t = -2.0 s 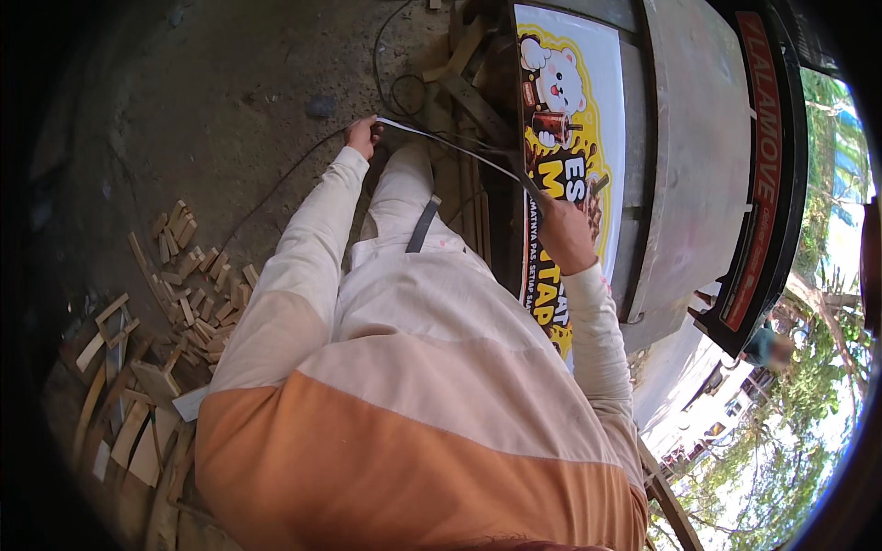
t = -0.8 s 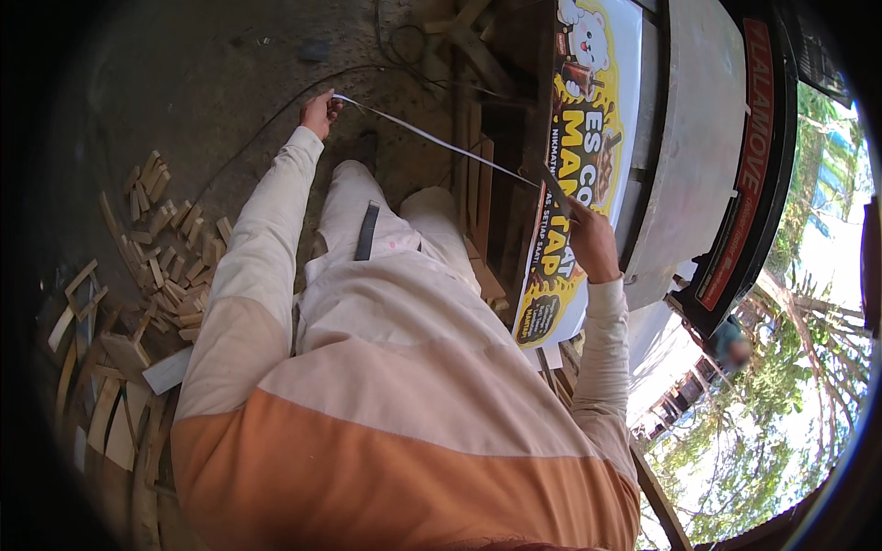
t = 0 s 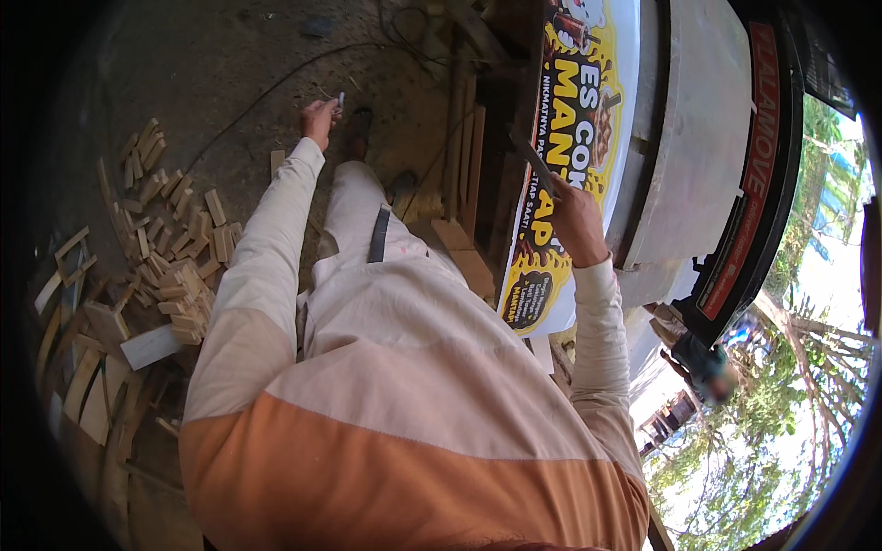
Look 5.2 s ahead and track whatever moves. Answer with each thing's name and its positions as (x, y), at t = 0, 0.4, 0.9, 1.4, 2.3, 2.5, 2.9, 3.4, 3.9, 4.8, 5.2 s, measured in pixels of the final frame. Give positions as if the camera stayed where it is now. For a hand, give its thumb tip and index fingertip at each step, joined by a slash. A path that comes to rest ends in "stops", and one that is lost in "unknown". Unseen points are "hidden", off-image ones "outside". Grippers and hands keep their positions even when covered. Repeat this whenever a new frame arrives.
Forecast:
large steel knife: (539, 165) (532, 172) (541, 182) (533, 218) (525, 245) (508, 256) (501, 270) (500, 289) (506, 305) (503, 332) (494, 340)
thin white sticker strip: (342, 102) (402, 136) (436, 148) (472, 180) (467, 204) (469, 208) (467, 219) (453, 201) hidden hidden hidden
left hand: (335, 98)/(336, 104) (420, 122)/(406, 131) (444, 154)/(439, 158) (486, 174)/(485, 184) (469, 195)/(478, 207) (477, 207)/(480, 219) (468, 225)/(474, 218) (473, 205)/(464, 201) (522, 228)/(503, 230) stops
right hand: (563, 200)/(552, 175) (556, 207)/(544, 181) (559, 223)/(551, 194) (550, 254)/(546, 227) (537, 291)/(538, 263) (522, 286)/(521, 262) (515, 304)/(517, 282) (511, 325)/(513, 302) (514, 346)/(519, 321) (504, 365)/(508, 342) (496, 364)/(500, 345)

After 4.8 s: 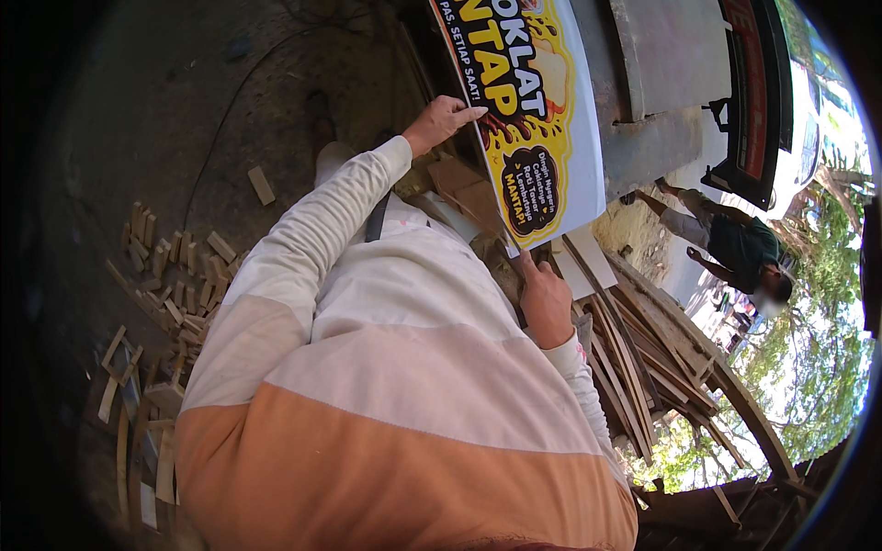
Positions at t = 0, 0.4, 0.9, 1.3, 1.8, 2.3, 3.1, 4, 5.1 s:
large steel knife: (515, 241) (511, 255) (508, 262) (518, 284) (527, 274) (536, 261) (507, 264) (522, 497) (528, 271)
thin white sticker strip: hidden hidden hidden (522, 254) (522, 254) (557, 253) (523, 261) (511, 343) hidden
left hand: (483, 112)/(465, 129) (483, 111)/(465, 129) (481, 111)/(458, 130) (420, 120)/(412, 126) (397, 111)/(391, 114) (381, 102)/(373, 105) (401, 104)/(388, 104) (401, 135)/(407, 127) (389, 130)/(397, 128)
right hand: (531, 281)/(527, 252) (524, 284)/(520, 259) (520, 287)/(520, 276) (507, 299)/(506, 305) (516, 256)/(511, 258) (507, 239)/(505, 247) (495, 247)/(493, 252) (531, 477)/(518, 470) (495, 249)/(502, 240)

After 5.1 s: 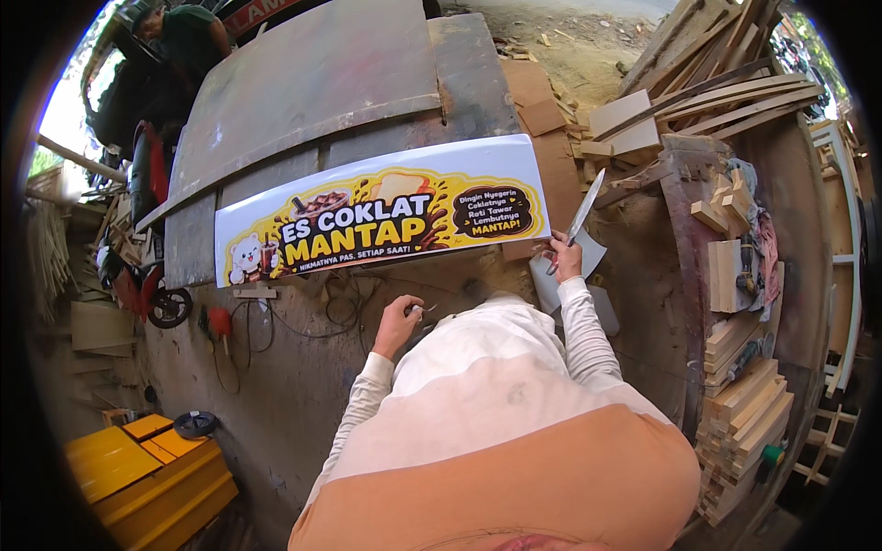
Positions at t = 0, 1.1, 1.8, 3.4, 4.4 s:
large steel knife: (582, 212) (587, 227) hidden (360, 249) (212, 292)
left hand: (420, 313)/(421, 306) (421, 307)/(423, 300) (405, 305)/(400, 316) (359, 348)/(361, 347) (230, 323)/(239, 322)
right hand: (552, 241)/(549, 231) (559, 244)/(554, 236) (580, 276)/(581, 272) (372, 273)/(377, 260) (210, 278)/(210, 277)

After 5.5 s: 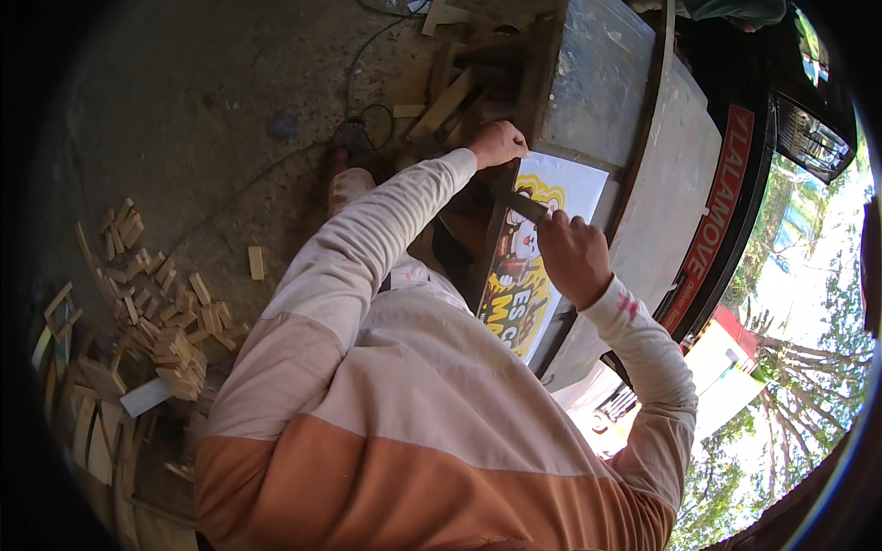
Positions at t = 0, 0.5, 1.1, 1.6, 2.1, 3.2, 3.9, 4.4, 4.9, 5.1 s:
large steel knife: (528, 208) (528, 206) (531, 176) (532, 185) (532, 180) (533, 169) (580, 285) (680, 240) (671, 204) (679, 291)
left hand: (528, 155)/(522, 151) (527, 153)/(521, 149) (527, 155)/(522, 150) (525, 155)/(521, 149) (527, 155)/(523, 150) (527, 153)/(522, 148) (470, 94)/(465, 115) (735, 221)/(706, 218) (715, 179)/(701, 182) (666, 110)/(637, 117)
right hand: (552, 240)/(554, 241) (554, 233)/(555, 233) (550, 200)/(553, 202) (554, 216)/(557, 212) (554, 213)/(556, 214) (547, 203)/(548, 201) (582, 303)/(577, 290) (644, 302)/(637, 284) (636, 273)/(631, 253) (645, 320)/(643, 308)

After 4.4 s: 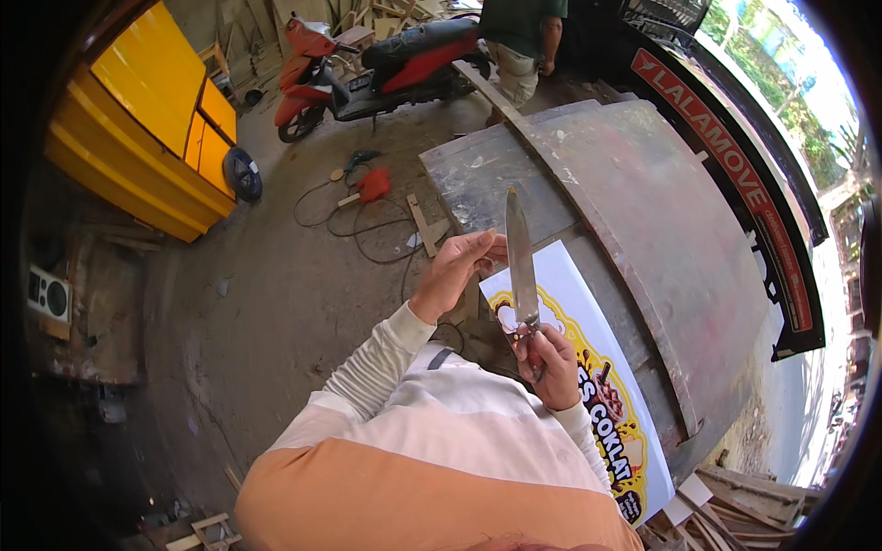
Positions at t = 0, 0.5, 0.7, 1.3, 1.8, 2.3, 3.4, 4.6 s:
Es Coklat Mantap sign board: (595, 397) (595, 397) (595, 397) (595, 397) (580, 400) (578, 397) (603, 419) (592, 395)
large steel knife: (522, 275) (493, 266) (597, 293) (653, 438) (665, 489) (623, 550) hidden hidden
left hand: (486, 236)/(509, 246) (478, 227)/(474, 241) (448, 226)/(447, 246) (509, 364)/(508, 377) (518, 357)/(521, 360) (532, 367)/(535, 360) (597, 297)/(601, 299) (578, 338)/(587, 353)
right hand: (541, 337)/(524, 331) (506, 327)/(493, 319) (574, 344)/(567, 337) (616, 431)/(594, 440) (643, 479)/(628, 482) (618, 528)/(611, 527) outside (439, 526)/(455, 515)

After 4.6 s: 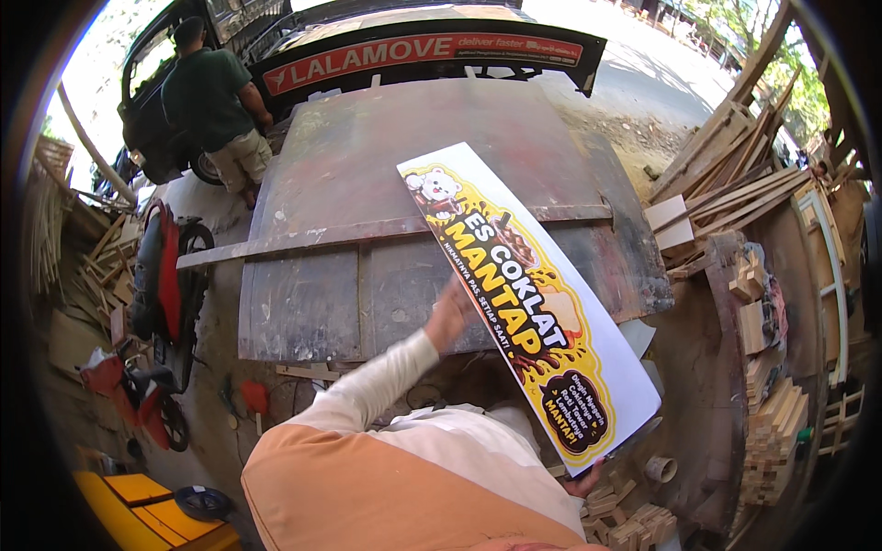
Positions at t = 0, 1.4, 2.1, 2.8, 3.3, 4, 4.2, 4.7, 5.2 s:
Es Coklat Mantap sign board: (521, 282) (464, 334) (447, 377) (469, 381) (478, 382) (455, 374) (455, 377) (456, 361) (462, 346)
large steel knife: hidden (632, 353) (492, 371) (512, 369) (506, 369) (449, 378) (446, 377) (439, 381) (446, 388)
left hand: (456, 279)/(475, 275) (431, 378)/(440, 377) (460, 423)/(457, 411) (459, 414)/(452, 406) (460, 418)/(452, 405) (463, 415)/(462, 404) (462, 414)/(463, 403) (462, 419)/(463, 413) (465, 422)/(459, 414)
right hand: (602, 457)/(596, 440) (611, 381)/(601, 377) (522, 400)/(519, 397) (541, 395)/(538, 393) (532, 394)/(528, 393) (474, 396)/(472, 385) stops

